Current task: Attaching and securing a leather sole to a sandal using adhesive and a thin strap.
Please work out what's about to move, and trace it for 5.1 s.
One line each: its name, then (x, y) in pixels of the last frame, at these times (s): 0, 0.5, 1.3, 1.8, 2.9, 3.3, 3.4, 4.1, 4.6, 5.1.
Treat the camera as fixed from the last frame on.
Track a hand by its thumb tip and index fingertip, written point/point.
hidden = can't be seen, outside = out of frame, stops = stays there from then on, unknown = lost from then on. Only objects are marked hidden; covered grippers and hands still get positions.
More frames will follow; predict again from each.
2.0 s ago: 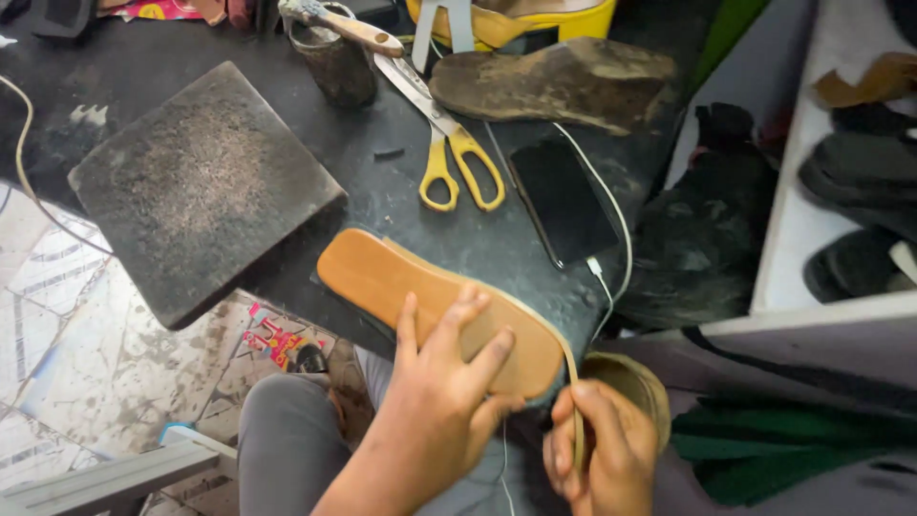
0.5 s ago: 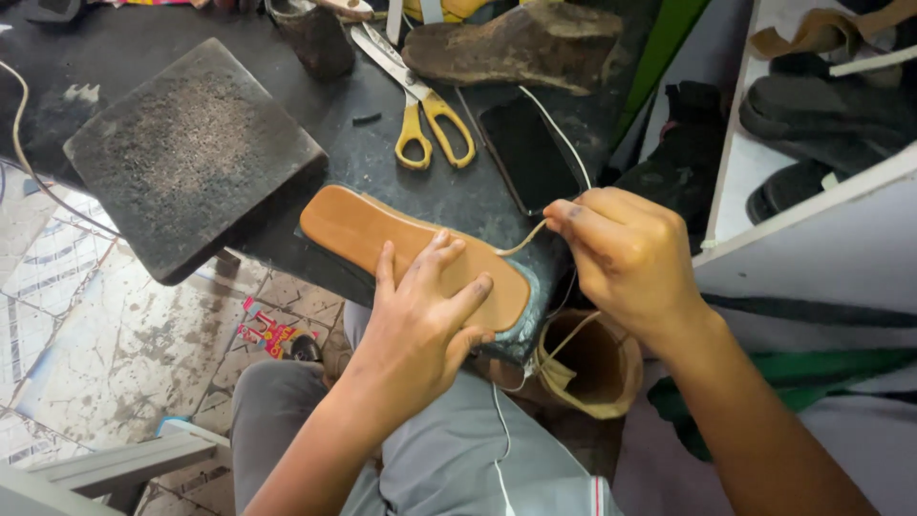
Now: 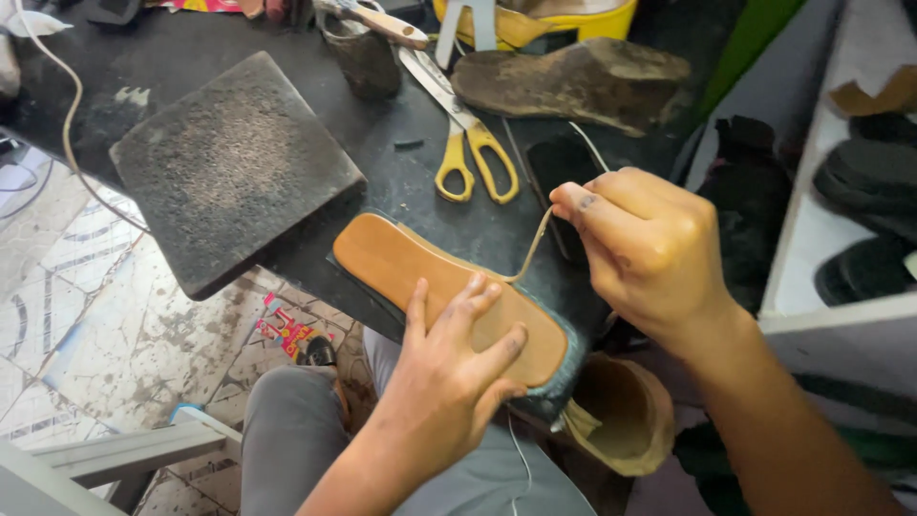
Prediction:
thin tan leather strap: (537, 241) (480, 181) (488, 263) (468, 250) (509, 283) (529, 301) (536, 305) (556, 332) (565, 348) (565, 351)
left hand: (516, 391)/(519, 332) (512, 390)/(511, 324) (514, 387)/(505, 325) (502, 326)/(500, 319) (506, 328)/(512, 315) (508, 334)/(511, 315) (510, 337)/(511, 315) (510, 339)/(519, 313) (520, 368)/(522, 312) (493, 371)/(516, 312)
right hand: (566, 209)/(564, 196) (515, 135)/(513, 115) (493, 254)/(512, 267) (485, 242)/(492, 253) (530, 287)/(539, 292) (546, 301)/(563, 313) (553, 305)/(569, 318) (572, 340)/(573, 362) (572, 368)/(557, 400) (565, 378)/(544, 398)

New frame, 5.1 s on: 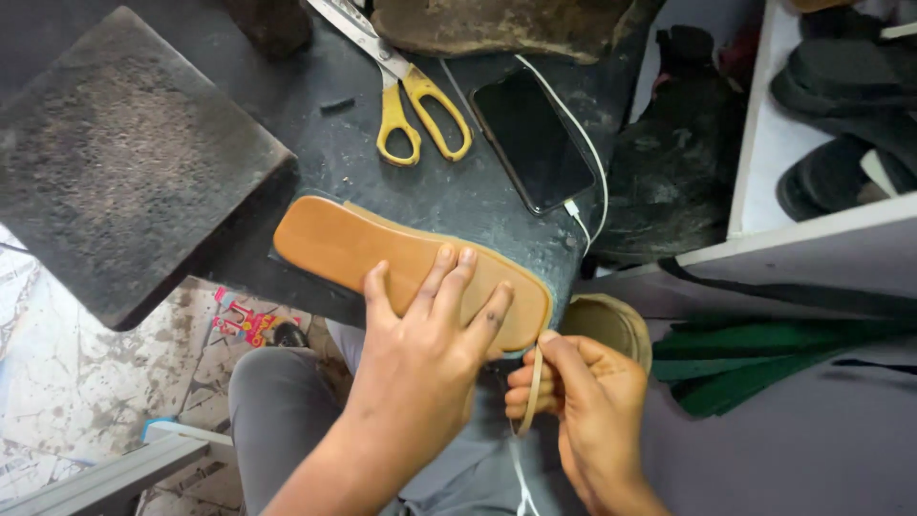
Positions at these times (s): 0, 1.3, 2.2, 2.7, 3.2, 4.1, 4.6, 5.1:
left hand: (485, 346)/(500, 281) (474, 356)/(505, 307) (477, 356)/(502, 305) (471, 358)/(505, 315) (475, 385)/(502, 315) (482, 368)/(505, 310) (487, 367)/(511, 309) (495, 370)/(516, 310)
right hand: (553, 336)/(536, 358) (535, 361)/(510, 371) (528, 358)/(509, 373) (525, 361)/(492, 368) (524, 361)/(497, 357) (552, 340)/(534, 374) (545, 342)/(535, 385) (542, 341)/(541, 387)

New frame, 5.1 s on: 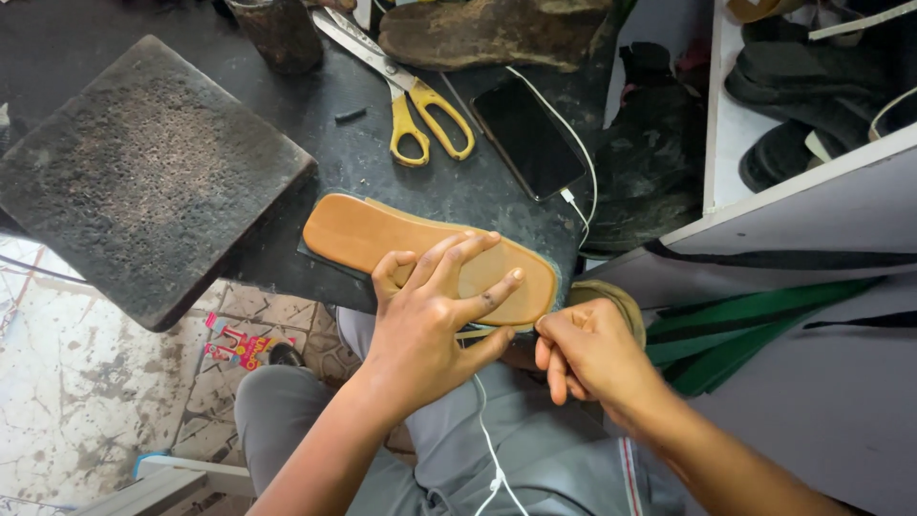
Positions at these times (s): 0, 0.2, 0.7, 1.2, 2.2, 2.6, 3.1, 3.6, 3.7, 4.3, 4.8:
left hand: (504, 340)/(519, 284) (504, 339)/(518, 283) (502, 337)/(517, 281) (507, 336)/(519, 280) (507, 334)/(519, 277) (509, 338)/(522, 281) (507, 340)/(526, 285) (491, 334)/(522, 296) (486, 335)/(520, 295) (484, 329)/(518, 292) (468, 326)/(516, 290)
right hand: (541, 321)/(543, 362) (542, 321)/(553, 364) (552, 305)/(576, 351) (547, 306)/(576, 348) (548, 318)/(581, 353) (555, 282)/(565, 299) (562, 301)/(566, 296) (489, 376)/(464, 362) (495, 366)/(468, 364) (505, 342)/(497, 364) (566, 353)/(567, 384)

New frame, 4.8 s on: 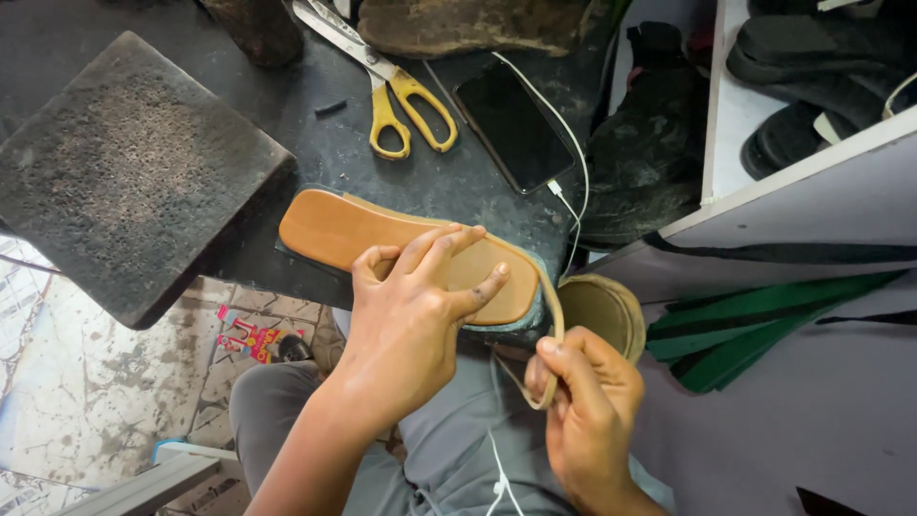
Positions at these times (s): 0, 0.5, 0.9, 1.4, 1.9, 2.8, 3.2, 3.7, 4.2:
thin tan leather strap: (550, 291) (558, 271) (548, 276) (544, 274) (544, 280) (549, 281) (537, 291) (532, 295) (531, 295)
left hand: (450, 318)/(500, 279) (458, 316)/(504, 277) (481, 328)/(509, 274) (486, 319)/(508, 270) (490, 324)/(509, 273) (469, 316)/(520, 248) (475, 329)/(533, 252) (474, 328)/(517, 251) (496, 339)/(529, 260)
right hand: (556, 345)/(556, 377) (583, 291)/(556, 325) (565, 301)/(548, 341) (544, 305)/(510, 332) (538, 329)/(510, 354) (575, 319)/(559, 349) (540, 330)/(520, 363) (522, 327)/(496, 353) (521, 331)/(494, 359)

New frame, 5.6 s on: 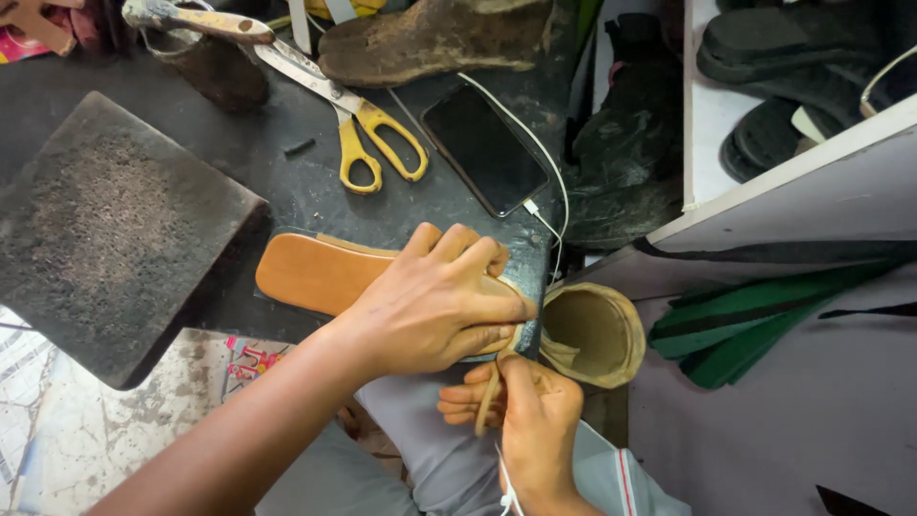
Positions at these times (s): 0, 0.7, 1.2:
thin tan leather strap: (513, 340) (494, 370) (486, 358)
left hand: (508, 341)/(523, 324) (500, 346)/(523, 343) (500, 343)/(523, 337)

